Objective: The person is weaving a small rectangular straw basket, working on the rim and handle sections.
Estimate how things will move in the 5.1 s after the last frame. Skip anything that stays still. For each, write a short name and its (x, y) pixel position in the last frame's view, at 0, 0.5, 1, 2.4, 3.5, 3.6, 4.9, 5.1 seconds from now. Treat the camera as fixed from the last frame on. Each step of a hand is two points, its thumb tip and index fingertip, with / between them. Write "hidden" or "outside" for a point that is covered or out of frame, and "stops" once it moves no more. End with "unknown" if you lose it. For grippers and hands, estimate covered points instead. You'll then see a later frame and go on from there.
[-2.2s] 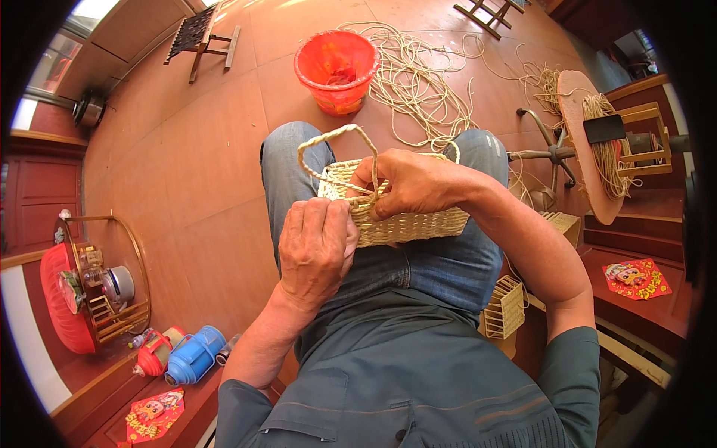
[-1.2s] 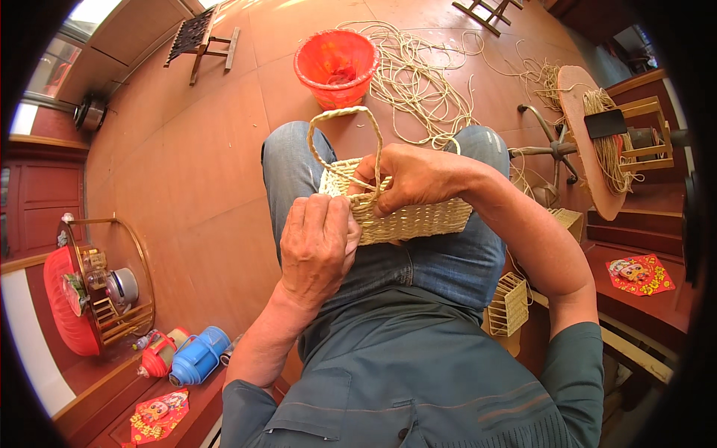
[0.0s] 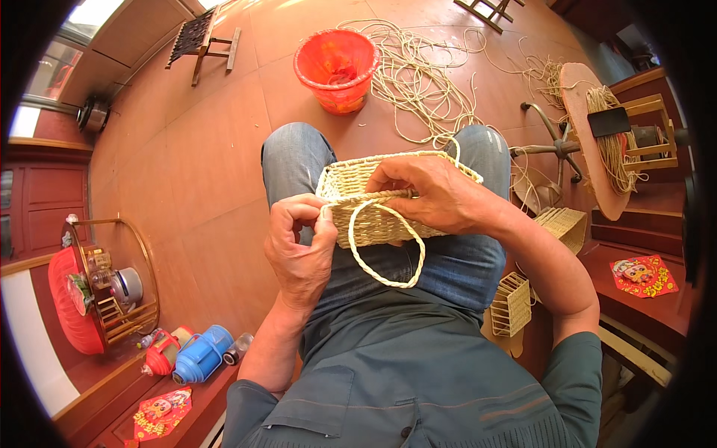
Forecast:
long straw weaving cord: (388, 282) (372, 280) (364, 263) (270, 203) (297, 208) (303, 210) (249, 215) (211, 218)
left hand: (326, 211)/(316, 213) (327, 223)/(318, 205) (300, 203)/(294, 197) (242, 204)/(246, 181) (291, 215)/(295, 177) (301, 214)/(307, 176) (203, 219)/(204, 215) (152, 222)/(156, 220)
right hand: (384, 203)/(376, 189) (389, 208)/(382, 189) (478, 169)/(479, 154) (474, 176)/(466, 178) (475, 178)/(467, 180) (474, 177)/(466, 179) (470, 178)/(465, 178) (467, 178)/(461, 177)

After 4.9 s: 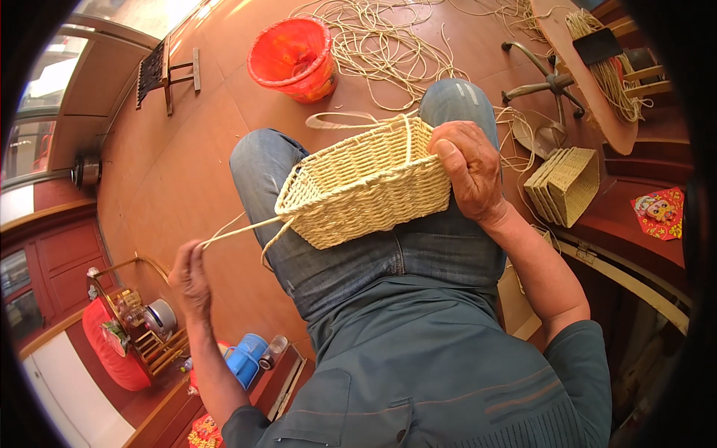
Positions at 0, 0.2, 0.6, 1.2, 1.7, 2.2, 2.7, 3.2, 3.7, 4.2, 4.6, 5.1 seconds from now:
long straw weaving cord: (240, 231) (212, 240) (279, 220) (219, 243) (283, 219) (210, 255) (286, 221) (226, 241) (285, 222) (211, 242) (272, 221) (261, 224)
left hand: (198, 247)/(199, 243) (158, 260)/(162, 256) (270, 227)/(269, 212) (148, 275)/(152, 272) (275, 222)/(275, 214) (145, 284)/(146, 282) (277, 226)/(276, 220) (157, 254)/(156, 249) (280, 223)/(277, 209) (150, 271)/(150, 271) (258, 226)/(258, 204) (231, 241)/(231, 235)

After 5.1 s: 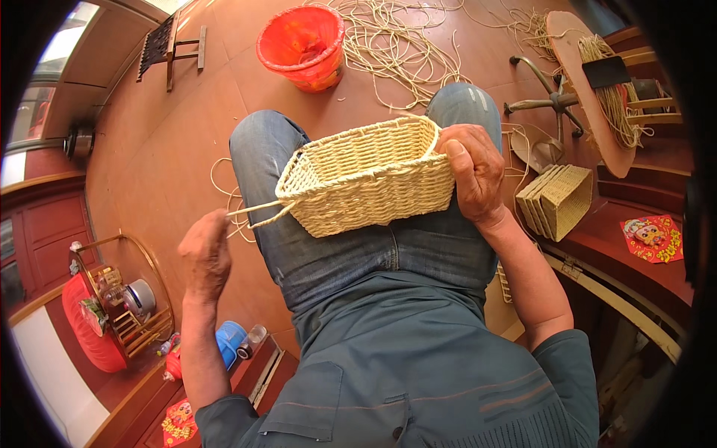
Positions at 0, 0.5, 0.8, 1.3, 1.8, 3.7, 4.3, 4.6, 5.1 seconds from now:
woven rectangular straw basket: (366, 176) (370, 175) (375, 173) (357, 177) (350, 180) (361, 193) (376, 195) (380, 197) (386, 199)
long straw weaving cord: (253, 208) (206, 221) (189, 234) (264, 209) (273, 205) (214, 227) (391, 158) (402, 153) (406, 151)
left hand: (220, 224)/(221, 217) (148, 247)/(149, 247) (118, 278)/(122, 277) (244, 224)/(242, 204) (276, 205)/(276, 208) (335, 169)/(326, 173) (356, 178)/(355, 167) (369, 185)/(385, 161) (382, 178)/(400, 156)
right hand: (453, 144)/(446, 145) (445, 145)/(442, 146) (447, 147)/(444, 146) (418, 151)/(422, 146) (329, 186)/(325, 176) (410, 146)/(407, 136) (414, 156)/(415, 134) (409, 158)/(412, 135) (403, 160)/(408, 140)

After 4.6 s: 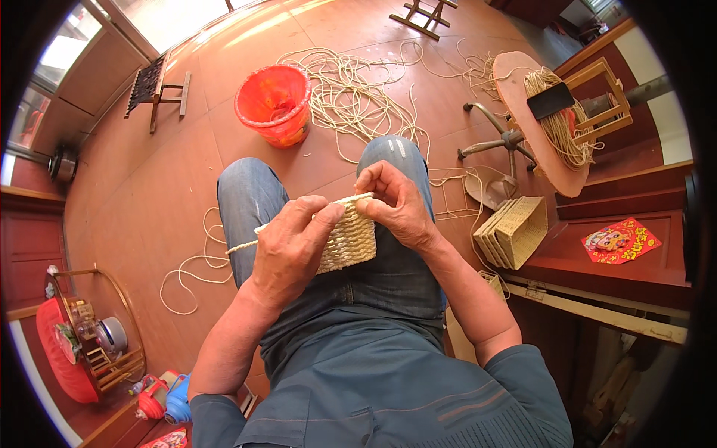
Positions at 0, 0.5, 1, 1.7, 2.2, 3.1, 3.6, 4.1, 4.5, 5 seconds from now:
woven rectangular straw basket: (334, 237) (339, 239) (337, 237) (322, 244) (319, 239) (320, 239) stops
long straw weaving cord: (352, 199) (356, 199) (350, 202) (319, 249) (312, 249) (281, 192) (185, 240) (325, 215) (342, 205) (331, 176)
left hand: (324, 227)/(336, 206) (335, 221)/(348, 202) (337, 216)/(340, 204) (358, 211)/(361, 201) (343, 199)/(344, 195) (231, 179)/(231, 171) (95, 241)/(90, 247) (304, 213)/(308, 205) (330, 206)/(329, 211) (325, 161)/(313, 156)
right hand: (358, 204)/(362, 185) (353, 206)/(358, 189) (354, 208)/(358, 194) (362, 225)/(369, 211) (365, 227)/(373, 215) (370, 220)/(360, 209) (376, 219)/(367, 210) stops

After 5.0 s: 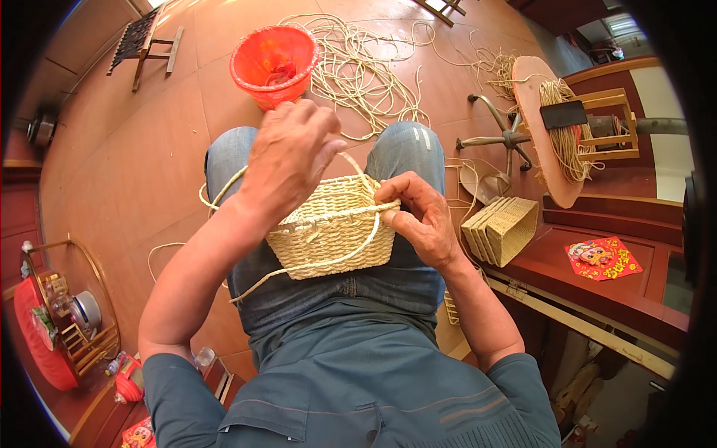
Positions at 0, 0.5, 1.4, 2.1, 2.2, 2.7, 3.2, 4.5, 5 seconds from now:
long straw weaving cord: (350, 160) (270, 164) (359, 167) (341, 252) (341, 252) (342, 250) (339, 248) (273, 240) (204, 229)
left hand: (344, 141)/(330, 134) (350, 211)/(355, 202) (347, 159)/(346, 152) (349, 206)/(359, 214) (348, 210)/(359, 215) (348, 208)/(362, 202) (346, 205)/(359, 193) (241, 252)/(229, 215) (143, 229)/(153, 242)
right hand: (391, 214)/(385, 199) (388, 214)/(377, 200) (386, 203)/(380, 192) (391, 215)/(374, 202) (391, 215)/(376, 201) (377, 226)/(371, 206) (375, 225)/(370, 207) (363, 232)/(369, 185) (410, 194)/(413, 191)

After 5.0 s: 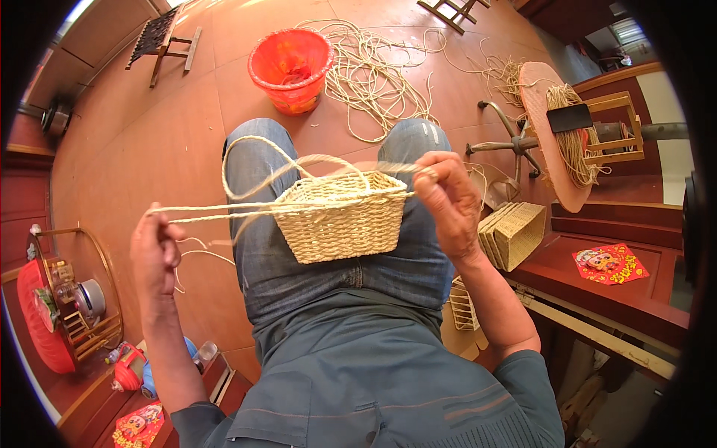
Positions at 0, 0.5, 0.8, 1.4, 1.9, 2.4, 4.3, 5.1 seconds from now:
long straw weaving cord: (218, 208) (187, 214) (176, 227) (167, 237) (150, 234) (149, 249) (208, 166) (169, 169)
left hand: (157, 210)/(166, 223) (86, 233)/(91, 228) (71, 246)/(74, 237) (48, 243)/(61, 242) (24, 237)/(32, 231) (17, 255)/(21, 248) (119, 158)/(117, 173) (35, 166)/(47, 191)
right hand: (418, 184)/(421, 182) (521, 117)/(518, 128) (574, 113)/(572, 123) (614, 199)/(608, 213) (487, 162)/(482, 156) (342, 214)/(338, 200) (261, 86)/(253, 100) (299, 166)/(295, 173)

